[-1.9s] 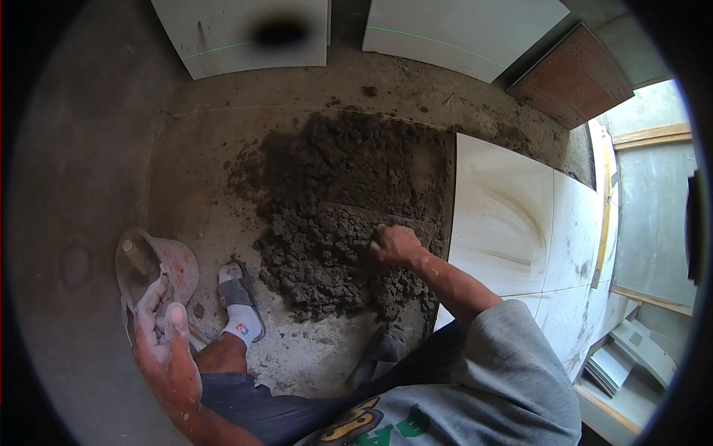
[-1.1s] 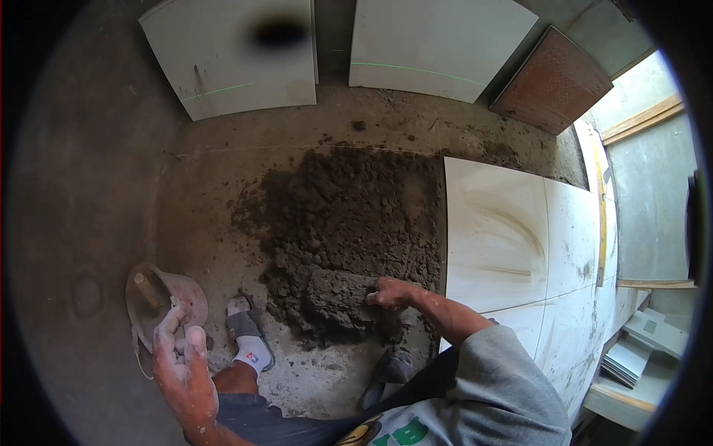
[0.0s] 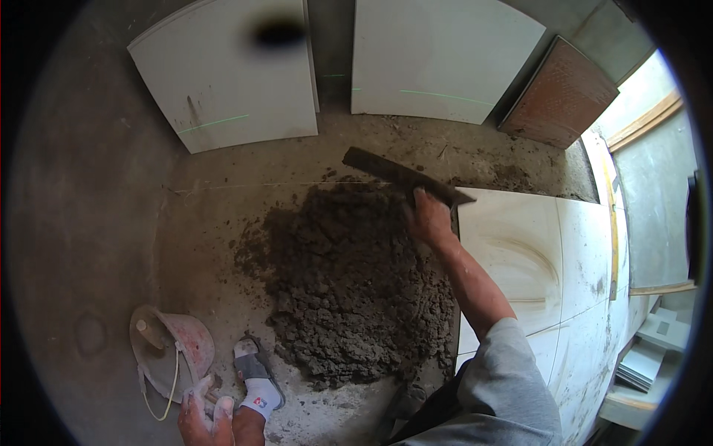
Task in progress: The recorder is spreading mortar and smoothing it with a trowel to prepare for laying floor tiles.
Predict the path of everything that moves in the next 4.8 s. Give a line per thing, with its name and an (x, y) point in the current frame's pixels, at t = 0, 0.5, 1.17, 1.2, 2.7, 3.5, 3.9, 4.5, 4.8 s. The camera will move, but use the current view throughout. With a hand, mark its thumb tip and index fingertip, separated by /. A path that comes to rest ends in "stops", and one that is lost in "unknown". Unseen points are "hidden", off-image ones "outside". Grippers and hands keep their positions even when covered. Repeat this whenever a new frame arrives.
rectangular steel trowel: (408, 178) (409, 234) (351, 247) (349, 251) (368, 379) (351, 345) (379, 275) (318, 304) (350, 365)
left hand: (223, 400)/(207, 381) (251, 386)/(231, 364) (252, 395)/(231, 370) (252, 395)/(231, 369) (232, 401)/(209, 379) (225, 405)/(206, 380) (223, 399)/(206, 376) (235, 390)/(216, 369) (243, 395)/(222, 372)
right hand: (407, 206)/(416, 194) (408, 240)/(419, 246) (352, 244)/(365, 250) (348, 247)/(362, 252) (375, 384)/(384, 374) (362, 343)/(364, 334) (383, 272)/(389, 280) (321, 309)/(337, 307) (350, 372)/(356, 361)

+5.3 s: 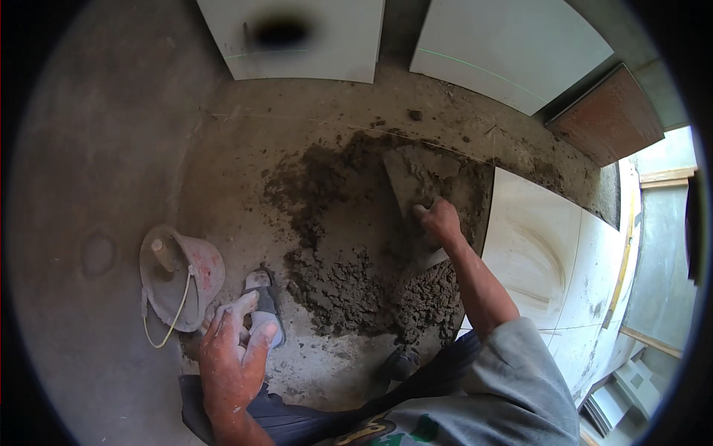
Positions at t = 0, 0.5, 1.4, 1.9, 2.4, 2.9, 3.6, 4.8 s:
rectangular steel trowel: (417, 207) (271, 211) (253, 230) (309, 195) (293, 275) (440, 220) (429, 305) (445, 297)
left hand: (267, 327)/(248, 300) (238, 347)/(219, 323) (226, 350)/(211, 327) (238, 350)/(228, 330) (259, 347)/(245, 321) (280, 343)/(267, 316) (374, 334)/(356, 295) (325, 269)/(323, 245)
right hand: (412, 212)/(422, 210) (274, 210)/(287, 206) (255, 231)/(273, 235) (310, 196)/(323, 208) (302, 271)/(317, 274) (447, 218)/(456, 230) (434, 308)/(441, 317) (447, 296)/(449, 305)

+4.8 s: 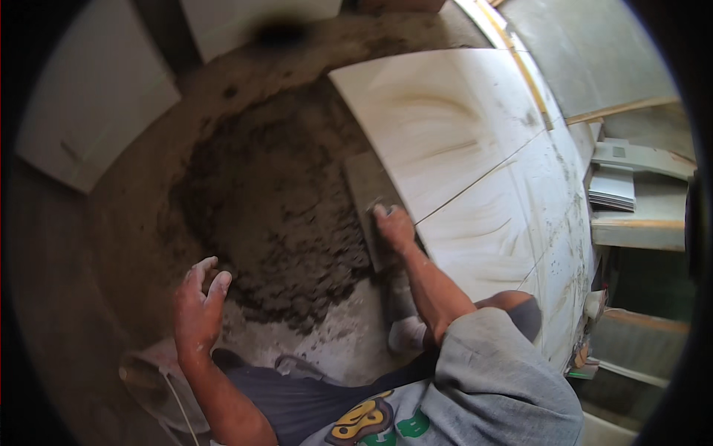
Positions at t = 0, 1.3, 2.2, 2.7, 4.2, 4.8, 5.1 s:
rectangular steel trowel: (374, 211) (281, 293) (332, 296) (367, 287) (433, 206) (472, 319) (340, 445)
left hand: (216, 275)/(205, 257) (203, 253)/(199, 247) (238, 245)/(232, 237) (258, 235)/(250, 227) outside (165, 423)/(169, 427) (128, 397)/(136, 406)
right hand: (374, 208)/(386, 215) (291, 306)/(309, 303) (337, 308)/(345, 300) (360, 274)/(374, 271) (467, 201)/(473, 214) (503, 338)/(529, 310) outside

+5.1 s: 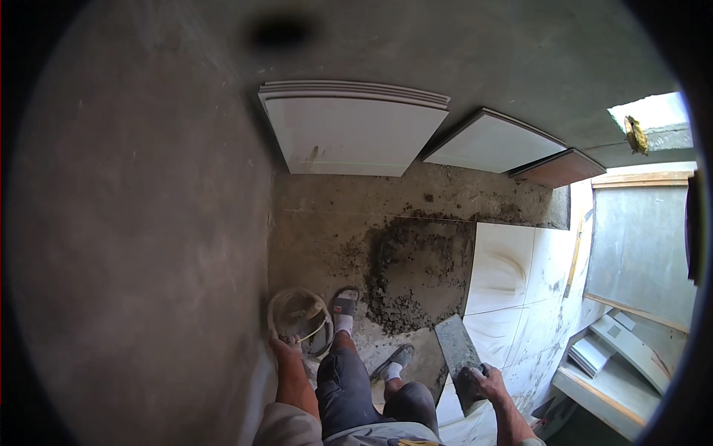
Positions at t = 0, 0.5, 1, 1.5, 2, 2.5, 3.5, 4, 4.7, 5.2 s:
rectangular steel trowel: (462, 363) (471, 376) (455, 386) (444, 419) (446, 405) outside outside outside outside outside
left hand: (272, 329)/(278, 337) (266, 277)/(269, 285) (271, 242)/(270, 244) (276, 237)/(275, 247) (304, 250)/(307, 244) (411, 366)/(410, 358) (398, 291)/(385, 282) (395, 318)/(381, 303) (425, 305)/(411, 298) (432, 377)/(419, 366)
right hand: (471, 371)/(474, 374) (475, 384)/(482, 390) (457, 393)/(459, 402) (450, 421)/(451, 430) (443, 416)/(441, 420) outside outside outside outside outside

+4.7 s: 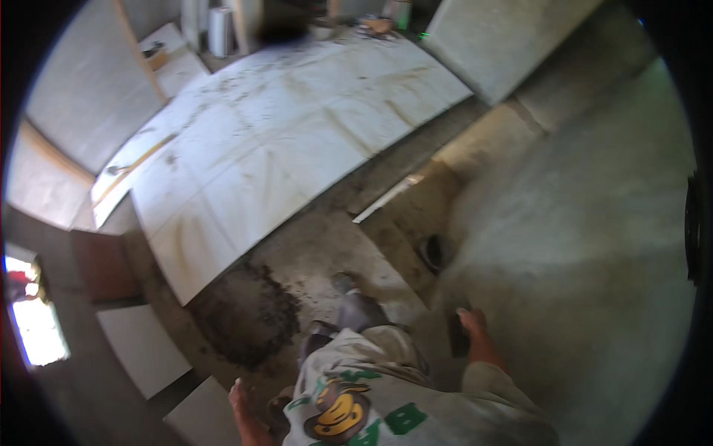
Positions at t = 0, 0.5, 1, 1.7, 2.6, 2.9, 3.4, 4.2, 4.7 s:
rectangular steel trowel: (457, 318) (458, 255) (421, 196) (439, 222) (419, 185) (381, 196) (439, 228) (439, 240) (439, 246)
left hand: (237, 377)/(243, 380) (267, 345)/(271, 351) (301, 359)/(306, 361) (276, 339)/(286, 343) (307, 364)/(312, 365) (282, 364)/(289, 364) (265, 348)/(273, 350) (264, 350)/(271, 353) (261, 353)/(267, 355)
right hand: (461, 312)/(469, 319) (456, 239)/(462, 246) (418, 192)/(424, 196) (437, 216)/(442, 222) (424, 184)/(432, 183) (388, 190)/(398, 191) (443, 223)/(451, 226) (444, 239)/(451, 242) (444, 246)/(453, 249)

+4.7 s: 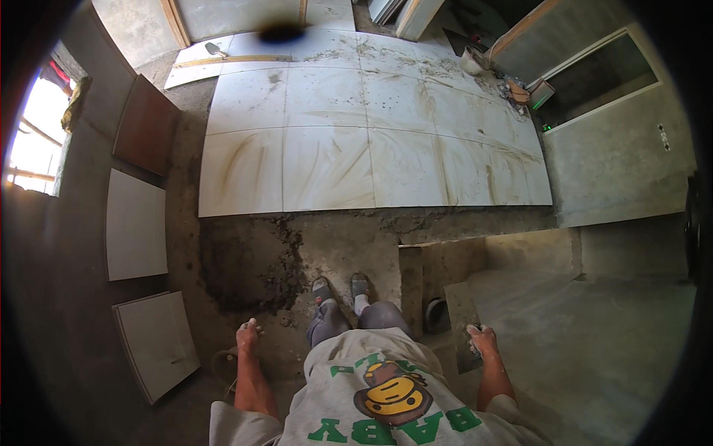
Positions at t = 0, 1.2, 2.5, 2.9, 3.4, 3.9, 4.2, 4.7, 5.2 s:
rectangular steel trowel: (463, 326) (466, 229) (460, 209) (467, 212) (464, 211) (461, 211) (464, 215) (466, 218) (470, 219)
left hand: (251, 319)/(254, 322) (295, 386)/(299, 386) (374, 384)/(376, 382) (369, 383)/(370, 380) (370, 388)/(370, 386) (378, 394)/(378, 391) (368, 393)/(369, 390) (365, 392)/(366, 390) (355, 393)/(356, 390)
right hand: (469, 329)/(472, 334) (473, 229)/(480, 230) (463, 205)/(472, 195) (470, 208)/(479, 198) (466, 208)/(476, 198) (463, 207)/(474, 198) (466, 211)/(477, 203) (469, 214)/(478, 208) (473, 216)/(482, 211)

